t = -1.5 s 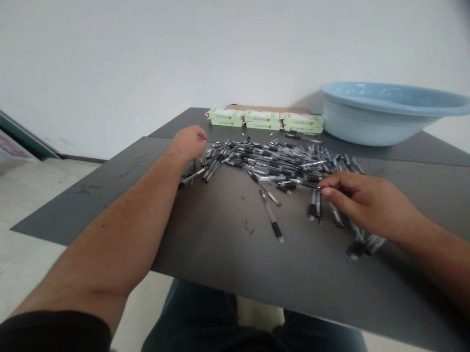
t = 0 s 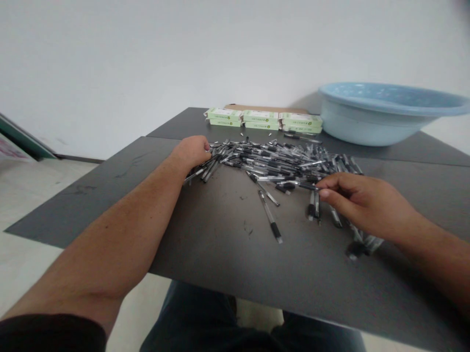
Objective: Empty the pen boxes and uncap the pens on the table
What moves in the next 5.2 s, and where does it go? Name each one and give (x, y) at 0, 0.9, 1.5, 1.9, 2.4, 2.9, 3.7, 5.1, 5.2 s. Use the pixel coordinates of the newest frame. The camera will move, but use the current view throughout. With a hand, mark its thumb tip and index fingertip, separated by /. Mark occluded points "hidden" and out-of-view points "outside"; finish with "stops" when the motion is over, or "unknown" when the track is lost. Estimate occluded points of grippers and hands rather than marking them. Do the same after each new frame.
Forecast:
clear pen with black grip: (310, 186) (308, 185) (301, 188) (301, 188) (298, 195) (299, 195) (299, 193) (300, 177) (300, 177)
left hand: (207, 156)/(207, 151) (248, 166)/(254, 162) (269, 188)/(279, 186) (271, 188)/(281, 185) (276, 194)/(286, 191) (279, 196)/(287, 193) (281, 194)/(289, 184) (276, 174)/(276, 174) (276, 175)/(277, 174)
right hand: (322, 191)/(316, 192) (321, 191)/(315, 193) (318, 194)/(313, 197) (319, 194)/(313, 196) (314, 198)/(307, 201) (314, 199)/(309, 204) (315, 196)/(311, 200) (325, 182)/(323, 186) (326, 182)/(327, 190)

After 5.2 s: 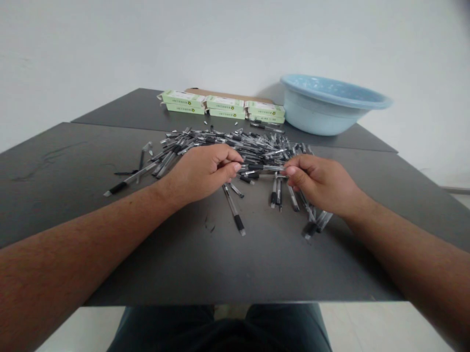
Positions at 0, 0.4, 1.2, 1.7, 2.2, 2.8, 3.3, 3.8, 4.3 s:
clear pen with black grip: (262, 167) (263, 168) (259, 172) (259, 172) (259, 174) (259, 174) (259, 174) (259, 176) (286, 136)
right hand: (285, 170)/(286, 179) (285, 169)/(288, 180) (280, 176)/(277, 186) (278, 180)/(278, 180) (278, 178)/(278, 189) (277, 180)/(281, 189) (276, 183)/(279, 186) (278, 184)/(274, 183) (298, 140)/(294, 141)

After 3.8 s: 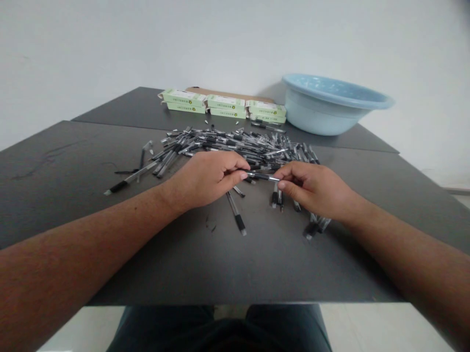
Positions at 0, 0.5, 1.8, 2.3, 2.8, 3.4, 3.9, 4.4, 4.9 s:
clear pen with black grip: (260, 176) (288, 136) (266, 124) stops
thin pen refill: hidden (255, 169) (260, 174) (253, 172) (278, 165) (278, 176) stops
left hand: (245, 173)/(247, 171) (239, 169)/(238, 168) (238, 173)/(241, 172) (235, 169)/(236, 171) (174, 120)/(180, 121) (151, 133)/(158, 131) (165, 142)/(167, 138) (159, 135)/(165, 131) (163, 130)/(163, 133)
right hand: (279, 184)/(275, 183) (299, 140)/(295, 141) (277, 131)/(276, 130) (297, 128)/(294, 130) (293, 164)/(290, 161) (293, 168)/(288, 164) (292, 169)/(288, 165) stops

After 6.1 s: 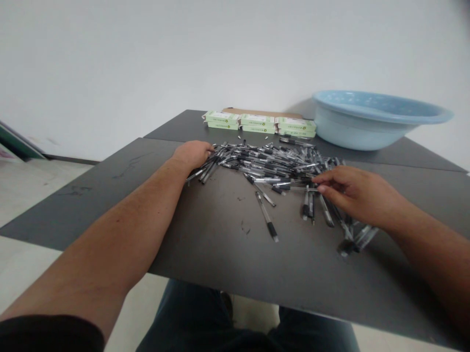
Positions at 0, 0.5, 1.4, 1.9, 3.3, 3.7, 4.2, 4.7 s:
silver pen tip: hidden hidden hidden hidden (301, 173) (302, 180) (293, 176) (285, 179)
left hand: (208, 153)/(213, 152) (207, 153)/(211, 150) (206, 156)/(203, 158) (210, 153)/(204, 155) (306, 178)/(296, 178) (305, 187)/(295, 188) (296, 180)/(292, 182) (306, 189)/(296, 198)
right hand: (321, 186)/(313, 183) (322, 187)/(313, 185) (320, 188)/(312, 185) (319, 189)/(311, 186) (313, 191)/(304, 191) (312, 193)/(305, 194) (308, 194)/(303, 186) (298, 189)/(308, 190)

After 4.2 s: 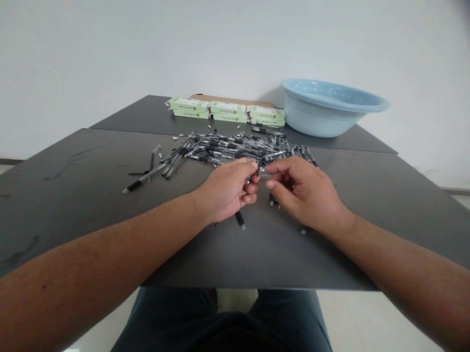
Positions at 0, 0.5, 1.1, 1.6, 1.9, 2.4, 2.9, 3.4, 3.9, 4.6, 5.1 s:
silver pen tip: (256, 165) (249, 168) (240, 172) (244, 173) (251, 175) (259, 186) (253, 187) (255, 187) (255, 187) (263, 185) (263, 180)
left hand: (260, 169)/(256, 171) (269, 178)/(260, 187) (243, 176)/(251, 163) (255, 176)/(254, 162) (256, 179)/(253, 161) (258, 188)/(260, 177) (250, 189)/(259, 184) (252, 186)/(261, 181) (251, 185)/(258, 182) (258, 186)/(258, 172) (256, 182)/(255, 168)
right hand: (270, 183)/(265, 175) (260, 178)/(271, 178) (274, 169)/(279, 170) (273, 170)/(282, 170) (274, 170)/(282, 171) (273, 170)/(280, 171) (272, 170)/(281, 171) (270, 171)/(280, 173) (272, 172)/(280, 173) (275, 174)/(270, 170) (281, 179)/(273, 179)

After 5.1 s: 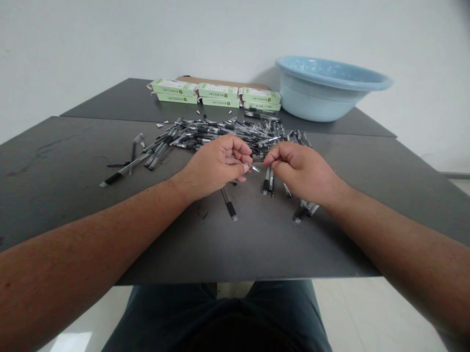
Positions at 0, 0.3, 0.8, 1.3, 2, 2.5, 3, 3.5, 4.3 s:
left hand: (248, 171)/(247, 156) (251, 163)/(244, 150) (252, 163)/(245, 154) (254, 172)/(251, 163) (247, 161)/(245, 153) (245, 158)/(244, 154) stops
right hand: (275, 167)/(266, 167) (264, 173)/(260, 171) (263, 173)/(260, 173) (257, 173)/(254, 168) (261, 171)/(255, 169) (264, 168)/(256, 168) (264, 168)/(258, 168) (263, 168)/(255, 168) (259, 173)/(252, 172)

